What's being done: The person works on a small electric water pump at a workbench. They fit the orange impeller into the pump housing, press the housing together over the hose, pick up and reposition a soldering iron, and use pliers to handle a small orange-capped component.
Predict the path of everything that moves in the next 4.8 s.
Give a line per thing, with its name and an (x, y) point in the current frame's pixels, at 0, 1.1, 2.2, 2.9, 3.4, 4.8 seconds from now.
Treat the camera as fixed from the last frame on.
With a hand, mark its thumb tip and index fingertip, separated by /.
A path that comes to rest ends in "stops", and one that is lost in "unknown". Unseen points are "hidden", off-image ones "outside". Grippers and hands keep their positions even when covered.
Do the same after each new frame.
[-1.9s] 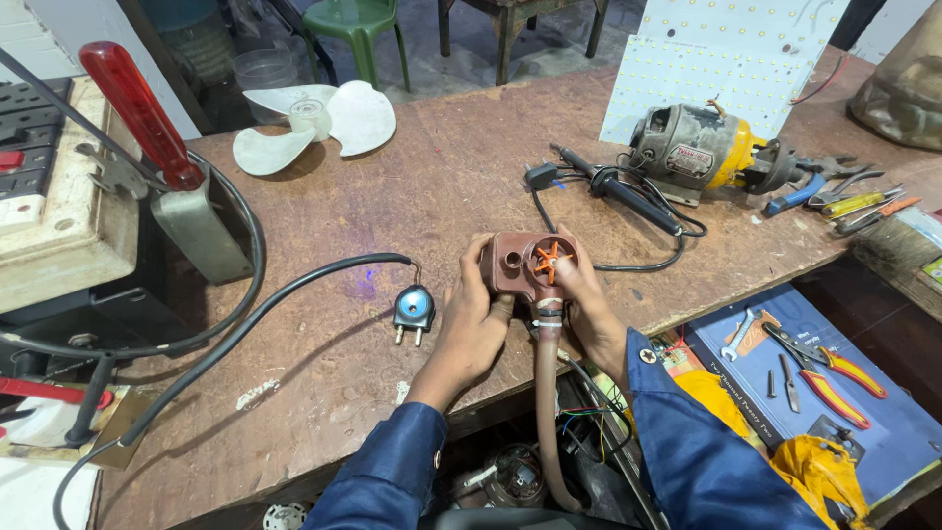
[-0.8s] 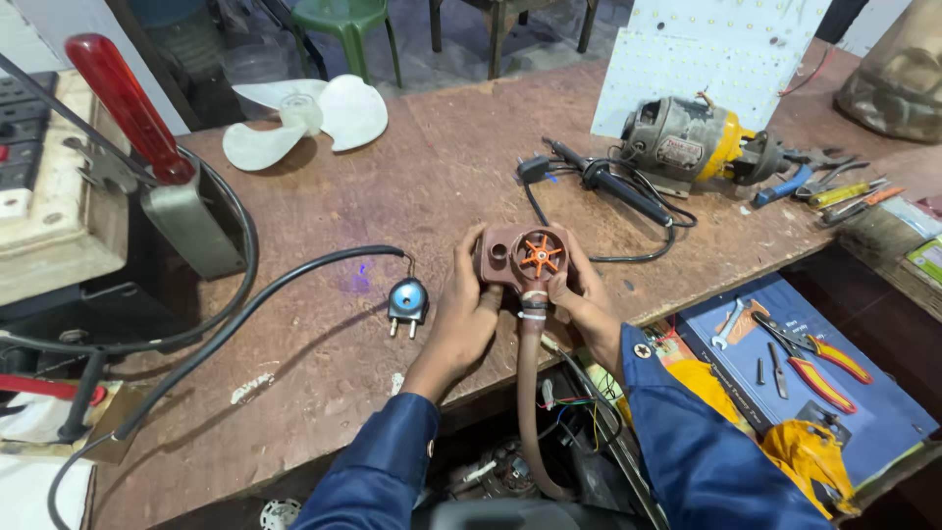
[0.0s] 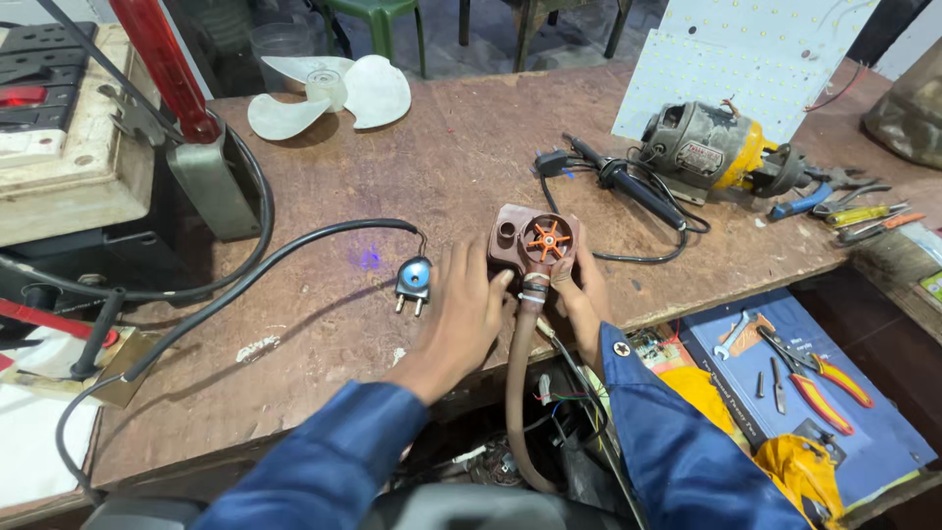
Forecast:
blue and black plug with black cable: (415, 278) (412, 282) hidden (395, 247) stops
left hand: (505, 278)/(483, 233) (403, 292)/(429, 266) (353, 210)/(385, 188) (317, 216)/(356, 184) outside outside
right hand: (559, 255)/(575, 220) (566, 254)/(573, 223) (582, 257)/(568, 237) (583, 259)/(569, 255) (567, 244)/(591, 219) (568, 257)/(559, 260)

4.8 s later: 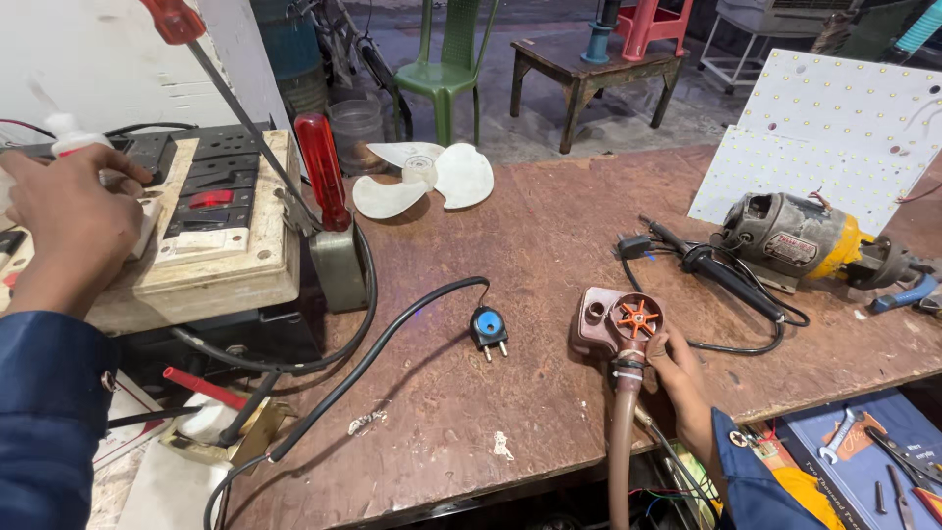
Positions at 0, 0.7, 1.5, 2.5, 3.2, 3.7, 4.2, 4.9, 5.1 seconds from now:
white glue bottle with red label: (84, 153) (87, 158) (108, 175) stops
left hand: (133, 172)/(146, 173) (128, 189)/(149, 180) (444, 325)/(491, 290) (628, 319)/(577, 278) (634, 317)/(585, 285) (635, 320)/(589, 290) stops
right hand: (651, 339)/(638, 340) (652, 332)/(629, 338) (639, 331)/(630, 347) (633, 345)/(626, 316) (644, 333)/(625, 314) (643, 331)/(624, 315) (641, 333)/(626, 305) stops

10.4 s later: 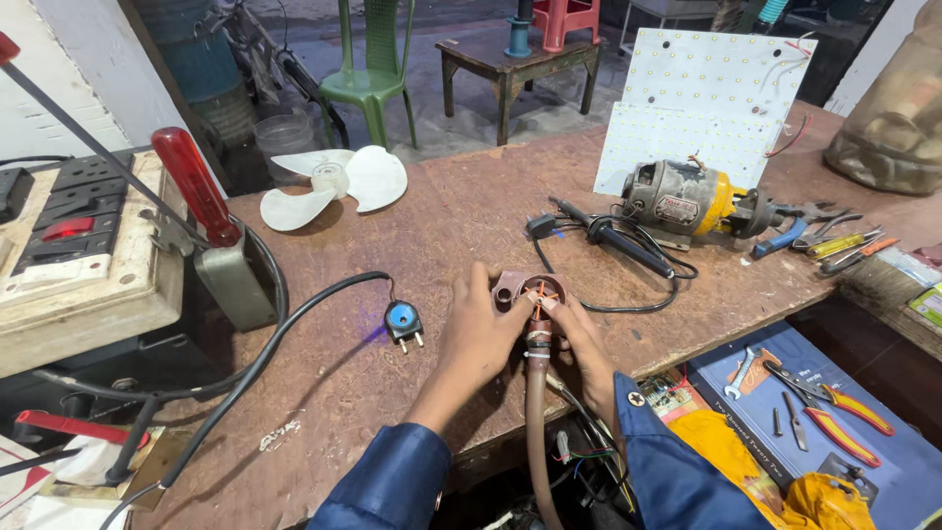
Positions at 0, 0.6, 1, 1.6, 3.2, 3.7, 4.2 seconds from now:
left hand: (531, 297)/(494, 276) (513, 309)/(474, 273) (481, 327)/(450, 304) (416, 320)/(388, 316) unknown
right hand: (552, 305)/(539, 291) (555, 309)/(545, 291) (550, 302)/(541, 296) (550, 298)/(543, 291) (561, 298)/(555, 297) stops

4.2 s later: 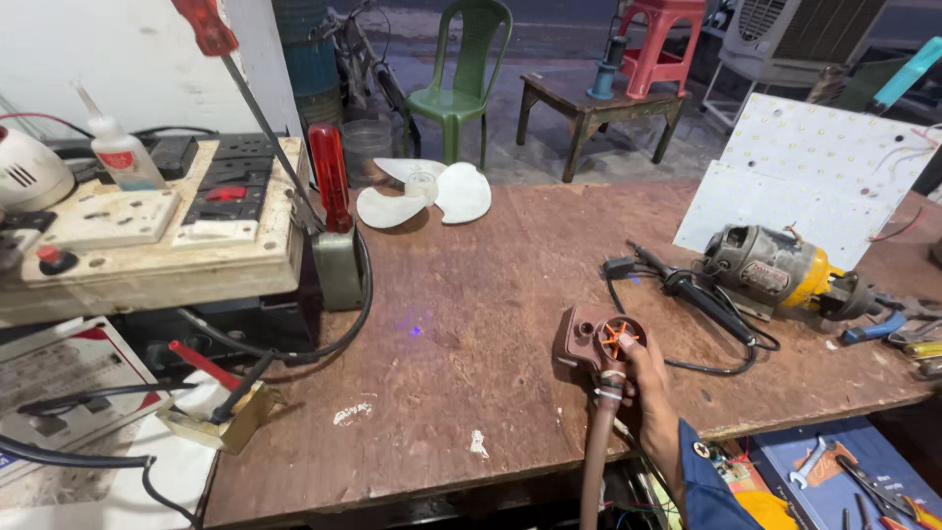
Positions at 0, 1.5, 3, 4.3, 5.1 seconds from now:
blue and black plug with black cable: hidden outside hidden (229, 139) (233, 143)
left hand: (36, 175)/(31, 206) (68, 255)/(31, 215) (82, 239)/(71, 221) (210, 135)/(221, 116) (217, 138)/(227, 122)

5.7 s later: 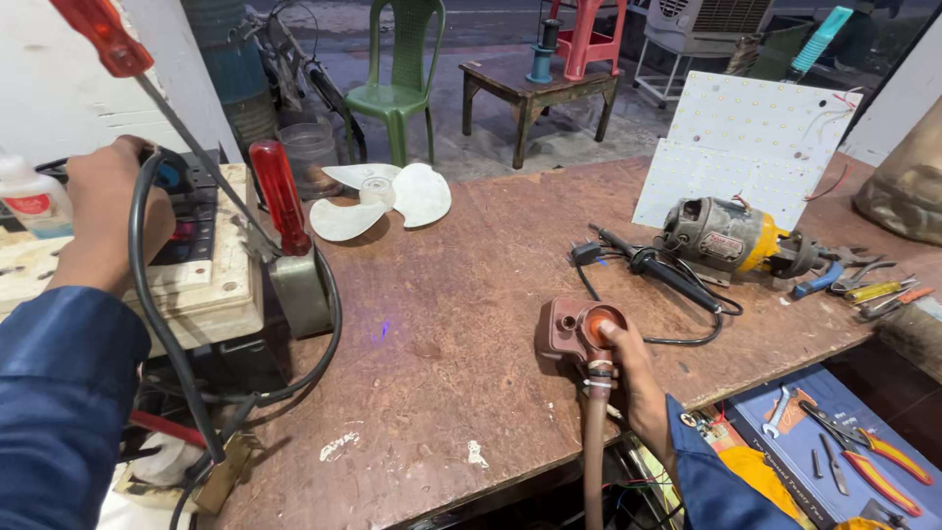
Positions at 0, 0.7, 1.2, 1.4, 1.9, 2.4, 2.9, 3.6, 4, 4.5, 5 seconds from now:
left hand: (145, 172)/(159, 145) (156, 174)/(163, 142) (152, 182)/(144, 144) (165, 166)/(171, 124) (552, 366)/(521, 280) (532, 362)/(509, 335) (535, 362)/(519, 340) (536, 364)/(523, 347) (499, 320)/(490, 323) (283, 243)/(208, 205) (253, 245)/(140, 215)

